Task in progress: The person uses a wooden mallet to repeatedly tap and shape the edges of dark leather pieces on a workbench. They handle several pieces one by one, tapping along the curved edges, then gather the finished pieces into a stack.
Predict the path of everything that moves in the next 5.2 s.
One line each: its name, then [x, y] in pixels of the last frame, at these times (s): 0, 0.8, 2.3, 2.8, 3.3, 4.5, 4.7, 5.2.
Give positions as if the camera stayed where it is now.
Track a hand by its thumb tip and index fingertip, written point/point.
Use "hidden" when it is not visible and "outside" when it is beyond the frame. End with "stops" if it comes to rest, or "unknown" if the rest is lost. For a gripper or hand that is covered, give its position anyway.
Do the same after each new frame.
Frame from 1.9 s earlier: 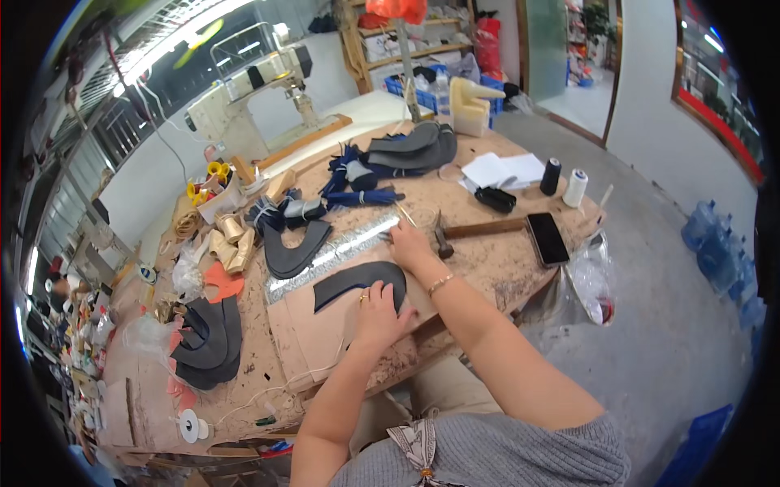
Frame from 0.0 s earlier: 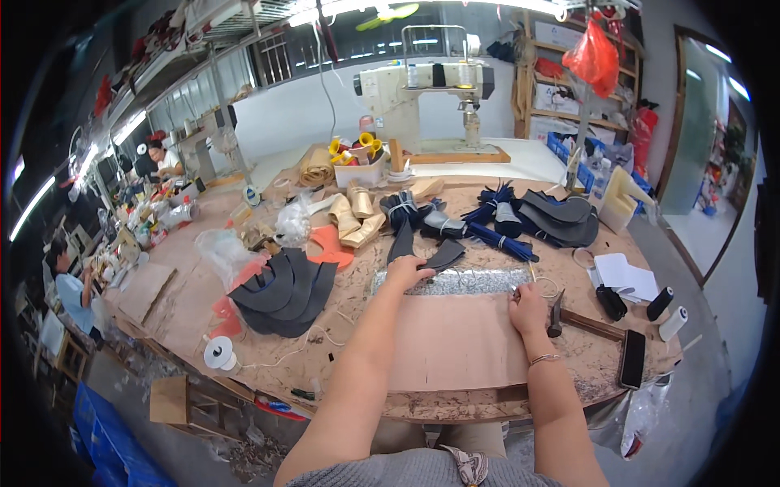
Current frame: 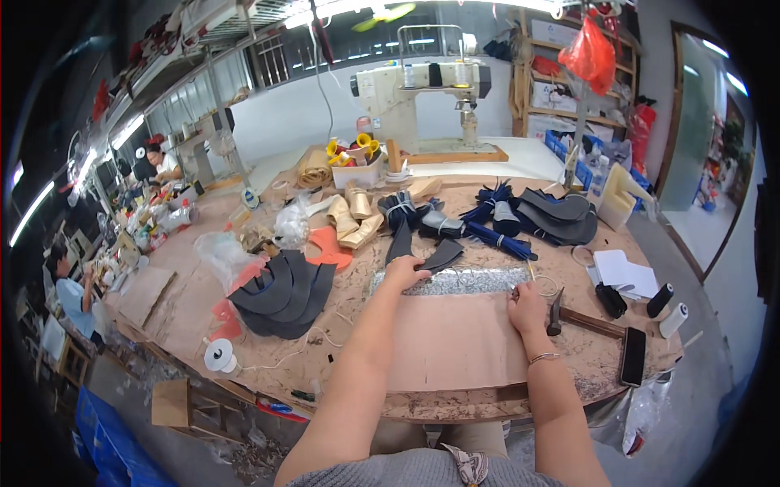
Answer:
dark curved leather piece: [417, 259] [428, 359] [419, 354] [419, 354] [419, 354] [416, 346] [412, 355] [413, 358]
wooden-handled hammer: [583, 321] [583, 321] [592, 332] [565, 344] [562, 342] [536, 332] stops
small thread snips: [514, 292] [517, 290] [539, 305] stops
thin white cord: [299, 351] [299, 351] [332, 367] [352, 366] [357, 364] [344, 359] [354, 358] [350, 366]
left hand: [430, 272]/[422, 263] [397, 378]/[413, 365] [413, 335]/[412, 328] [481, 351]/[479, 349] [479, 359]/[478, 356] [451, 365]/[454, 358] [479, 360]/[476, 350] [474, 363]/[474, 358]
right hand: [510, 298]/[516, 292] [512, 296]/[521, 281] [570, 313]/[576, 314] [523, 344]/[532, 349] [520, 342]/[529, 347] [497, 332]/[506, 335] stops

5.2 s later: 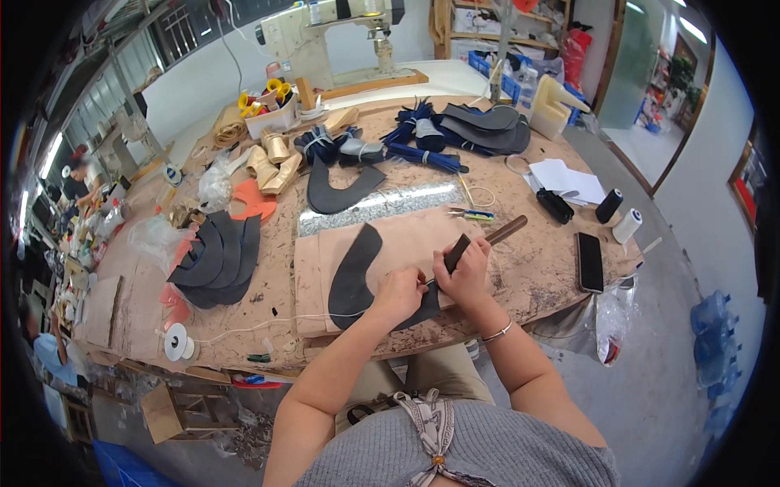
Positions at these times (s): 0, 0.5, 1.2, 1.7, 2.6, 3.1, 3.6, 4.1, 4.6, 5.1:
dark curved leather piece: [351, 292] [360, 285] [363, 283] [366, 286] [360, 291] [367, 292] [373, 285] [376, 284] [380, 285] [381, 287]
wooden-handled hammer: [480, 245] [501, 244] [497, 248] [498, 244] [503, 231] [485, 243] [494, 236] [501, 230] [492, 228] [479, 229]
left hand: [421, 287]/[419, 282] [433, 285]/[434, 282] [434, 287]/[437, 286] [437, 291]/[440, 287] [431, 289]/[434, 286] [430, 288]/[433, 287] [428, 288]/[433, 286] [430, 281]/[432, 279] [423, 285]/[427, 282] [422, 285]/[423, 283]
right hand: [436, 254]/[445, 256] [460, 246]/[469, 249] [458, 249]/[467, 253] [457, 250]/[466, 253] [455, 242]/[465, 245] [453, 248]/[461, 252] [453, 243]/[465, 243] [452, 238]/[463, 240] [446, 239]/[457, 241] [438, 245]/[447, 245]

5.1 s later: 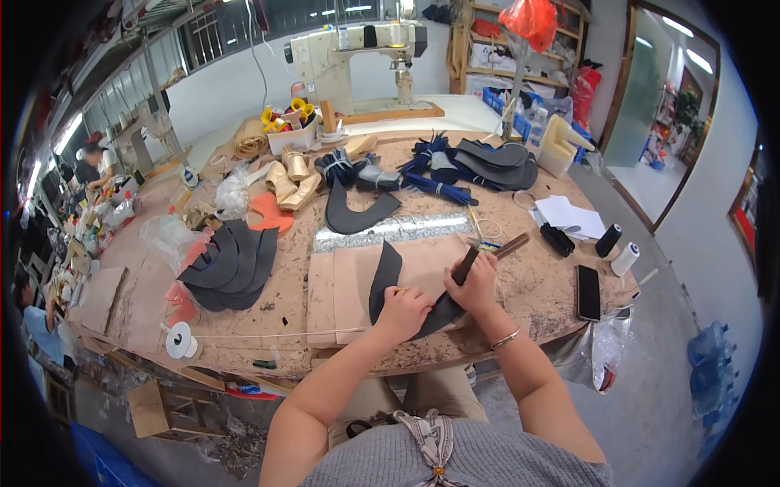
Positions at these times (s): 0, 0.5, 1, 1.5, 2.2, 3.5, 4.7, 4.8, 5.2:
dark curved leather piece: [392, 304] [393, 308] [396, 310] [418, 321] [407, 317] [424, 328] [435, 318] stops
wooden-handled hammer: [485, 257] [479, 257] [472, 257] [479, 254] [472, 261] [473, 260] [472, 258] [470, 254] [469, 245]
left hand: [428, 307]/[429, 306] [432, 301]/[429, 301] [423, 309]/[427, 307] [420, 308]/[421, 309] [396, 344]/[395, 334] [416, 308]/[421, 306] stops

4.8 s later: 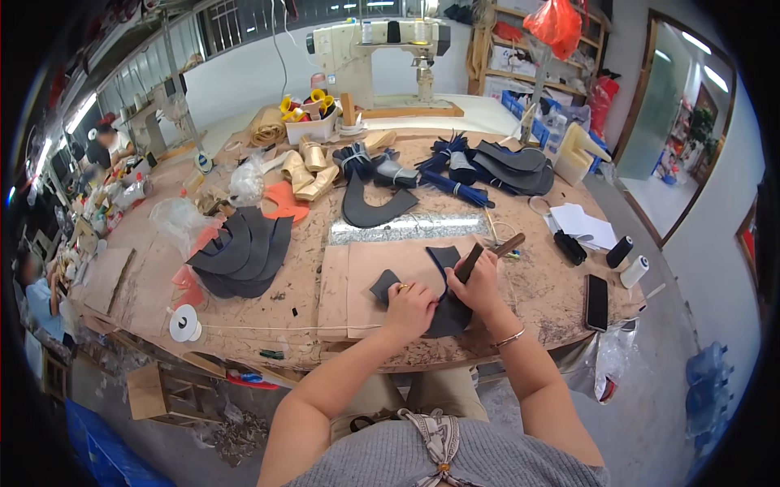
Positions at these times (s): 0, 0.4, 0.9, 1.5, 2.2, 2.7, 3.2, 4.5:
dark curved leather piece: [448, 317] [449, 316] [443, 318] [436, 315] [440, 317] [441, 316] [448, 298] [437, 276]
wooden-handled hammer: [486, 256] [486, 246] [470, 261] [480, 263] [480, 263] [486, 256] [483, 258] [471, 260]
thin white cord: [310, 328] [307, 328] [308, 328] [312, 334] [306, 310] [303, 310] [306, 322] [305, 324]
left hand: [433, 302]/[433, 301] [430, 304]/[430, 304] [425, 306]/[426, 306] [400, 333]/[395, 328] [419, 299]/[418, 288] [418, 308]/[425, 307] [431, 305]/[432, 304] [426, 306]/[426, 304]
right hand: [449, 271]/[458, 271] [449, 268]/[458, 270] [438, 274]/[449, 276] [442, 273]/[452, 274] [443, 274]/[452, 274] [438, 270]/[448, 271] [446, 271]/[455, 269] [433, 279]/[443, 278]

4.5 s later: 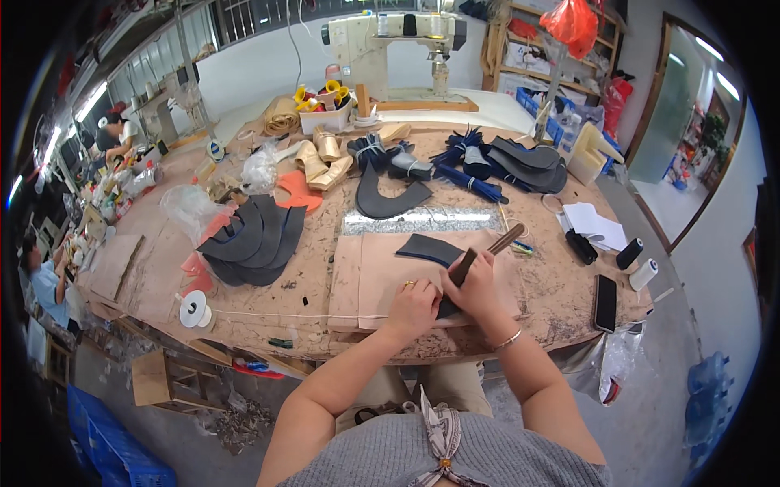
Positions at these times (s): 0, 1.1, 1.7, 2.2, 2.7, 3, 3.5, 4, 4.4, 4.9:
dark curved leather piece: [448, 270] [453, 279] [456, 272] [449, 268] [484, 266] [477, 268] [473, 266] [468, 265] [462, 265] [480, 270]
wooden-handled hammer: [483, 254] [491, 261] [494, 262] [492, 257] [518, 264] [507, 261] [514, 248] [491, 258] [499, 250] [471, 258]
thin white cord: [314, 315] [314, 327] [315, 298] [312, 298] [325, 313] [322, 313] [317, 316] [315, 317] stops
left hand: [436, 300]/[436, 297] [399, 328]/[392, 323] [428, 300]/[427, 294] [427, 303]/[431, 302] [457, 299]/[459, 298] [449, 301]/[451, 299] [444, 302]/[445, 300] [430, 305]/[431, 302] [423, 306]/[425, 302] [415, 309]/[416, 306]
right hand: [444, 273]/[454, 272] [454, 267]/[463, 270] [453, 267]/[463, 269] [445, 267]/[456, 270] [479, 268]/[489, 269] [473, 265]/[483, 268] [470, 260]/[480, 263] [455, 272]/[463, 272] [451, 261]/[460, 264] [434, 272]/[443, 274]

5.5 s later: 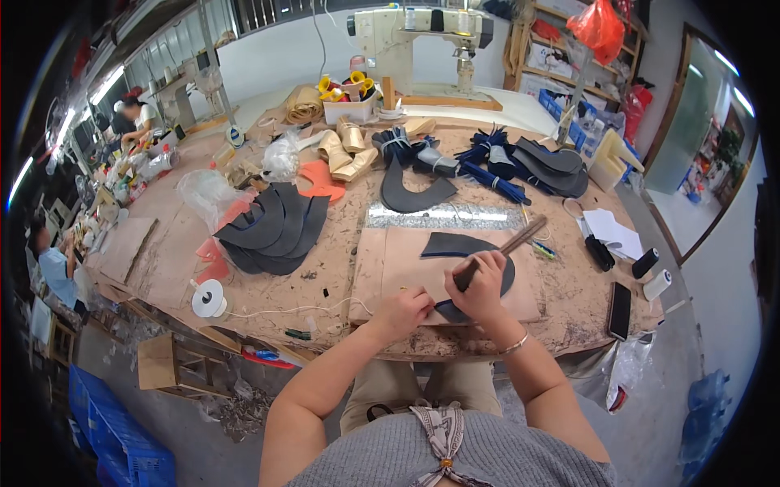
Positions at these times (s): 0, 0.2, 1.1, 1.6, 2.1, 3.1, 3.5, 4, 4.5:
dark curved leather piece: [502, 273] [500, 274] [488, 269] [488, 269] [488, 269] [484, 262] [458, 226] [265, 204] [271, 225]
wooden-handled hammer: [494, 254] [479, 264] [531, 278] stops
small thread snips: [540, 248] [540, 248] [540, 248] [544, 240] [439, 302] [534, 269] [538, 277] stops
thin white cord: [327, 308] [322, 308] [343, 313] [337, 312] [321, 306] [307, 314] stops
left hand: [427, 309]/[428, 305] [423, 306]/[422, 303] [420, 309]/[418, 306] [422, 310]/[422, 306] [422, 307]/[418, 303] [476, 311]/[474, 301] [430, 235]/[431, 232] [234, 183]/[232, 178] [239, 240]/[236, 228]
right hand: [448, 274]/[457, 276] [436, 283]/[446, 283] [508, 241]/[519, 244] [536, 242]/[535, 236] [442, 301]/[442, 291] [519, 275]/[527, 264] [530, 278]/[538, 268] [530, 282]/[537, 271] [531, 285]/[538, 272]

